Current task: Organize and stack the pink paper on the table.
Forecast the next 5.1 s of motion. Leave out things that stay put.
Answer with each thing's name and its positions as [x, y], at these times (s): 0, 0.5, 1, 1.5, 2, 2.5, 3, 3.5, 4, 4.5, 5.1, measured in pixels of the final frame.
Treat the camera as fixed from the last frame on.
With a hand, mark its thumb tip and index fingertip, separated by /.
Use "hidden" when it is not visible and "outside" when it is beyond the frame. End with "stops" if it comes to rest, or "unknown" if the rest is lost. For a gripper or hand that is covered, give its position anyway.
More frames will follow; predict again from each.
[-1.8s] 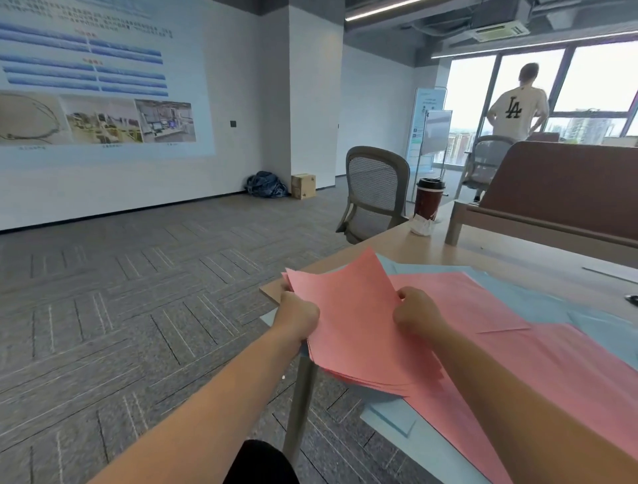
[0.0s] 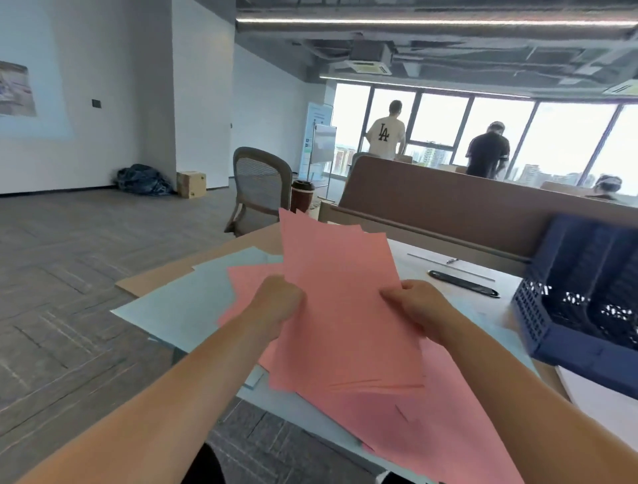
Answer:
stack of pink paper: [341, 309] [324, 343] [325, 351] [393, 364] [450, 373] [460, 343] [481, 263] [442, 306] [441, 294] [431, 290] [297, 286]
left hand: [301, 301]/[306, 296] [279, 329]/[277, 324] [277, 332]/[278, 328] [345, 346]/[350, 344] [401, 353]/[399, 361] [428, 336]/[407, 337] [427, 255]/[433, 249] [424, 301]/[415, 290] [407, 308]/[401, 301] [390, 302]/[390, 295] [260, 274]/[263, 277]
right hand: [381, 290]/[379, 299] [349, 325]/[363, 324] [355, 330]/[360, 325] [440, 347]/[443, 350] [503, 370]/[486, 365] [511, 357]/[501, 340] [531, 304]/[524, 283] [473, 326]/[470, 322] [465, 330]/[459, 325] [451, 320]/[447, 318] [333, 290]/[328, 291]

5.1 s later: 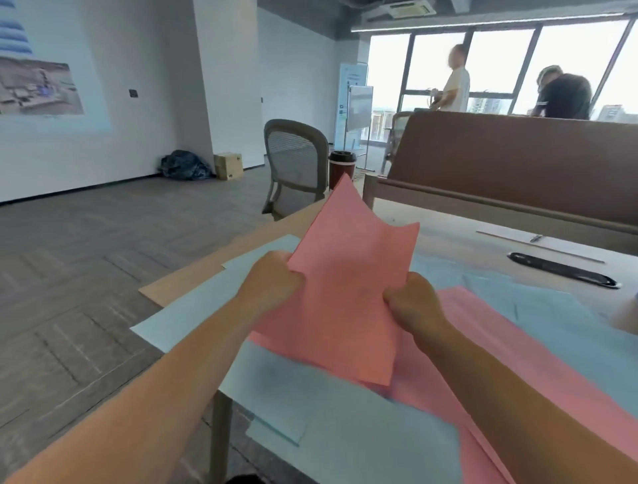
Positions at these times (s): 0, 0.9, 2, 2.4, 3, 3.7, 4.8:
stack of pink paper: [341, 289] [318, 295] [331, 301] [341, 286] [342, 276] [481, 349] [498, 378]
pink paper sheet: [364, 314] [364, 314] [364, 314] [278, 251] hidden hidden hidden
pink paper sheet: [469, 334] [469, 334] [469, 334] [469, 334] [469, 334] [469, 334] [455, 470]
left hand: [294, 277]/[297, 281] [280, 271]/[288, 275] [299, 256]/[284, 268] [279, 257]/[285, 262] [297, 259]/[310, 253] [424, 311]/[434, 310] [438, 345]/[447, 340]
right hand: [388, 292]/[381, 292] [361, 302]/[361, 300] [385, 296]/[385, 296] [400, 301]/[391, 298] [387, 284]/[381, 292] [549, 349]/[548, 361] [576, 393]/[568, 377]

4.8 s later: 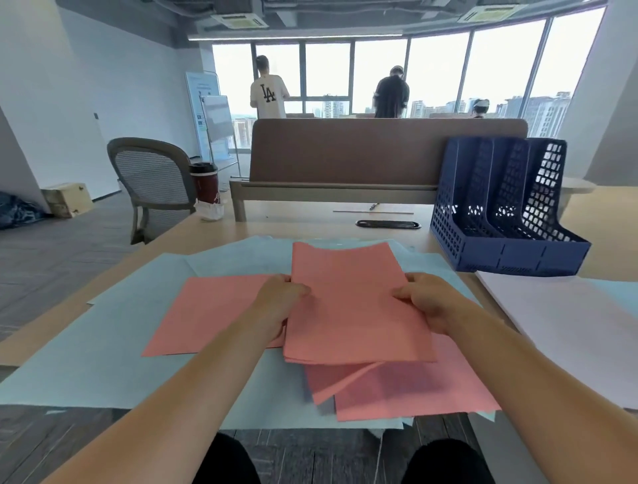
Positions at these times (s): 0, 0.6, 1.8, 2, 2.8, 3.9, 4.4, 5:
stack of pink paper: [351, 304] [348, 291] [322, 312] [327, 303] [341, 298] [359, 271] [346, 292] [342, 294]
pink paper sheet: [214, 311] [214, 311] [214, 311] [228, 345] [260, 341] [274, 304] hidden hidden
pink paper sheet: [337, 377] [309, 389] hidden hidden hidden hidden hidden hidden
left hand: [307, 296]/[312, 291] [289, 290]/[280, 290] [243, 308]/[245, 311] [247, 313]/[251, 314] [275, 289]/[255, 280] [259, 275]/[265, 278] [288, 281]/[291, 279] [293, 272]/[286, 267]
right hand: [394, 295]/[390, 288] [395, 299]/[382, 286] [376, 308]/[368, 302] [385, 306]/[380, 304] [390, 283]/[383, 283] [408, 253]/[402, 259] [387, 262]/[387, 270] [377, 274]/[374, 275]

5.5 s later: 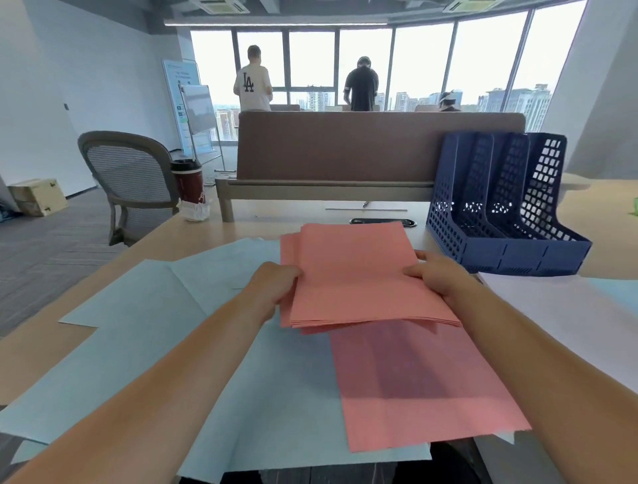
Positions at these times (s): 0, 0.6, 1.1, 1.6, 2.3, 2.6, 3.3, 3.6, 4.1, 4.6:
stack of pink paper: [357, 274] [386, 334] [368, 330] [370, 326] [373, 331] [391, 350] [411, 376] [414, 375] [405, 361] [381, 318]
pink paper sheet: [414, 374] [414, 374] [414, 374] [414, 374] [493, 391] [515, 397] [524, 396] [522, 400] [519, 388] [479, 276]
left hand: [299, 275]/[299, 279] [336, 311]/[348, 303] [321, 306]/[330, 299] [319, 310]/[330, 302] [324, 317]/[328, 307] [333, 335]/[342, 326] [343, 353]/[347, 347] [345, 351]/[357, 341] [337, 341]/[353, 331] [327, 306]/[329, 296]
right hand: [404, 271]/[402, 257] [426, 303]/[433, 313] [438, 317]/[427, 309] [445, 319]/[433, 312] [454, 309]/[439, 308] [465, 350]/[484, 337] [487, 358]/[505, 358] [504, 369]/[507, 358] [490, 352]/[507, 350] [474, 238]/[477, 246]

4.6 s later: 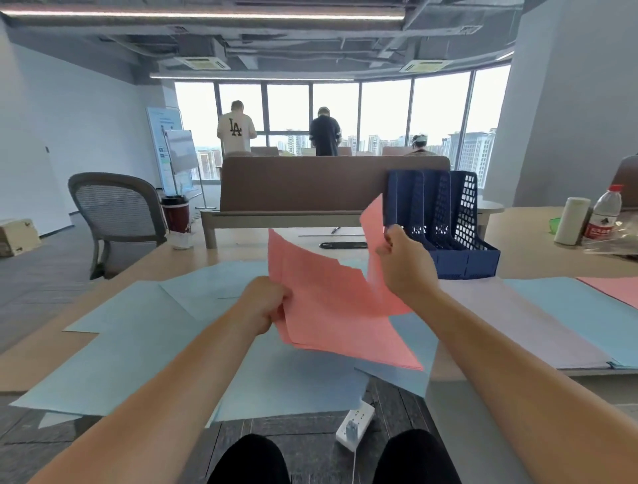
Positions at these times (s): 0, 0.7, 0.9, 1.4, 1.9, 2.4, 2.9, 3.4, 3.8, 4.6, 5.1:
stack of pink paper: [329, 304] [307, 330] [302, 314] [295, 226] [300, 240] [303, 244] [312, 228] [315, 247] [319, 242] [489, 242] [556, 234]
left hand: [289, 296]/[291, 291] [269, 326]/[271, 318] [267, 313]/[277, 300] [267, 234]/[271, 229] [282, 242]/[281, 245] [283, 242]/[281, 248] [287, 237]/[288, 238] [295, 273]/[295, 270] [301, 279]/[299, 278] [456, 268]/[462, 270] [517, 257]/[521, 256]
right hand: [386, 242]/[389, 247] [301, 334]/[308, 341] [329, 304]/[348, 296] [337, 243]/[336, 239] [326, 247]/[329, 247] [329, 241]/[334, 244] [338, 239]/[339, 240] [339, 268]/[341, 267] [345, 280]/[346, 279] [530, 272]/[522, 267] [592, 258]/[582, 255]

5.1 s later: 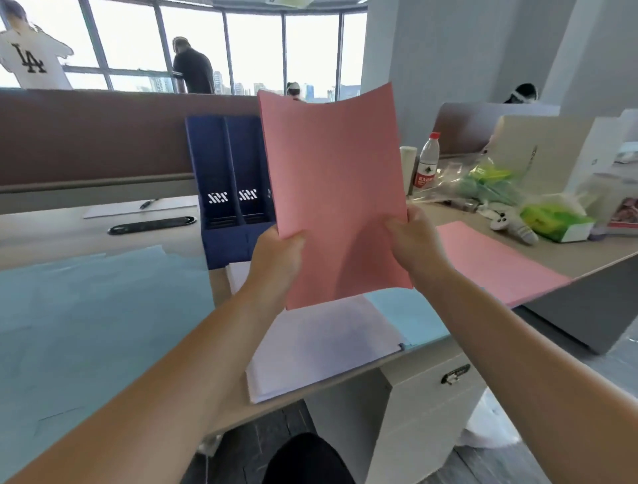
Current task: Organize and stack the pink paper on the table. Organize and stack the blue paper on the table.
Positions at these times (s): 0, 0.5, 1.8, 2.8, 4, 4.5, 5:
stack of pink paper: [337, 200] [480, 208] [514, 251] [515, 257] hidden hidden hidden
light blue paper sheets: [140, 289] [140, 289] [140, 289] [140, 289] [140, 289] [141, 319] [135, 318]
left hand: [310, 232]/[316, 230] [433, 232]/[445, 226] [466, 244]/[454, 237] [325, 242]/[326, 239] outside outside [7, 349]/[22, 339]
right hand: [392, 221]/[383, 219] [499, 215]/[489, 218] [524, 241]/[521, 240] [347, 239]/[343, 235] [33, 387]/[98, 346] [90, 343]/[153, 315] [93, 313]/[141, 296]

